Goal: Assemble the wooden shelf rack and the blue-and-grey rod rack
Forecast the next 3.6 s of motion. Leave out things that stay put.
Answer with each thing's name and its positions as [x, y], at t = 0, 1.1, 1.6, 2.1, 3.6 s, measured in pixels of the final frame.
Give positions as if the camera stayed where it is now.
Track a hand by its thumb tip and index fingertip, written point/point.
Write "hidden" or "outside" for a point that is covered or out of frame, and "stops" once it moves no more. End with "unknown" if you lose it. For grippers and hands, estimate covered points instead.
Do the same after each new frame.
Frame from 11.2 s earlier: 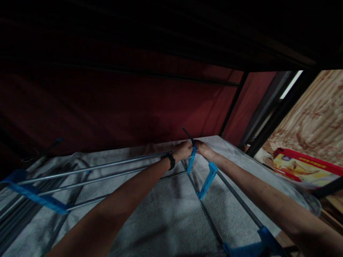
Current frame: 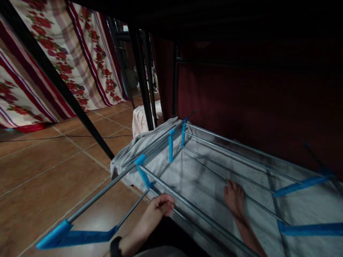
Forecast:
blue-and-grey rod rack: [220, 164] [220, 164] [220, 164] [213, 160] [226, 164]
grey metal rod: [225, 181] [221, 174] [218, 176] [224, 181] [224, 181]
left hand: [175, 206]/[175, 209] [182, 157]/[180, 150] [184, 178]/[186, 174] [134, 183]/[140, 171] [144, 163]/[145, 159]
right hand: [227, 188]/[226, 181] [224, 186]/[222, 180] [221, 192]/[218, 182] [179, 234]/[164, 221] [152, 174]/[150, 173]

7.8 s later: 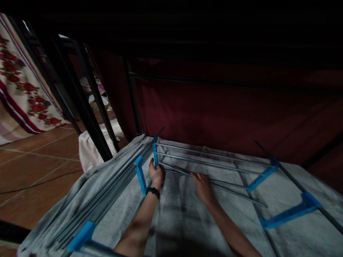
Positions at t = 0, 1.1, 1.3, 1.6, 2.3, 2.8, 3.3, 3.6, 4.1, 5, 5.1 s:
blue-and-grey rod rack: [204, 164] [204, 163] [202, 163] [200, 160] [197, 160] [200, 159] [198, 160] [199, 160] [195, 157] stops
grey metal rod: [204, 179] [204, 172] [202, 169] [199, 169] [199, 168] [200, 168] [198, 169] [198, 169] [195, 165] stops
left hand: [158, 166]/[155, 158] [158, 165]/[157, 159] [158, 165]/[156, 160] [159, 163]/[158, 159] [193, 175]/[200, 168] [216, 175]/[224, 172] [215, 175]/[223, 172] [216, 174]/[223, 172] [211, 172]/[220, 169] stops
right hand: [199, 181]/[190, 173] [198, 174]/[189, 167] [197, 172]/[188, 166] [195, 171]/[188, 164] [227, 179]/[223, 173] [256, 178]/[255, 175] [254, 176]/[252, 176] [254, 176]/[253, 177] [251, 175]/[248, 175] [260, 173]/[251, 176] [261, 173]/[250, 176]

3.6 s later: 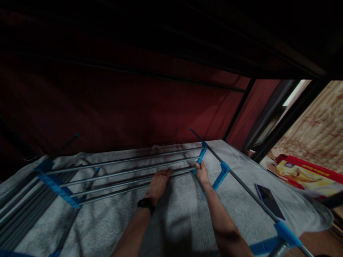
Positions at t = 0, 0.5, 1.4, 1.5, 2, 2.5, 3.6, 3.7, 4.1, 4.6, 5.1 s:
blue-and-grey rod rack: [145, 169] [139, 168] [139, 168] [138, 168] [138, 168] [133, 169] [135, 170] [135, 172] [135, 172] [134, 173] [132, 174]
grey metal rod: [146, 179] [140, 178] [141, 179] [141, 179] [140, 178] [134, 180] [136, 179] [135, 180] [136, 180] [135, 181] [132, 182]
left hand: [165, 178]/[172, 171] [160, 178]/[169, 170] [159, 179]/[168, 172] [159, 180]/[168, 172] [157, 181]/[167, 172] [155, 179]/[164, 171] [157, 179]/[166, 171] [157, 180]/[166, 172] [157, 181]/[166, 173] [157, 184]/[167, 173] [155, 188]/[163, 183]

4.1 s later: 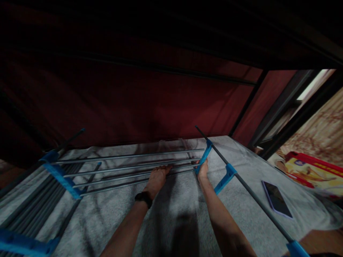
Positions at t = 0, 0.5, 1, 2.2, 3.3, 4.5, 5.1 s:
blue-and-grey rod rack: [142, 166] [142, 166] [139, 167] [135, 168] [138, 167] [144, 167] [146, 167]
grey metal rod: [144, 173] [143, 174] [139, 175] [134, 176] [133, 180] stops
left hand: [164, 174]/[172, 167] [164, 178]/[173, 167] [161, 181]/[169, 176] [161, 183]/[169, 177] [118, 196]/[123, 187] [75, 206]/[71, 200] unknown
right hand: [206, 159]/[199, 163] [206, 159]/[199, 163] [205, 159]/[200, 163] [201, 162]/[197, 165] [198, 173]/[200, 173] [150, 185]/[145, 184] [154, 184]/[147, 183]

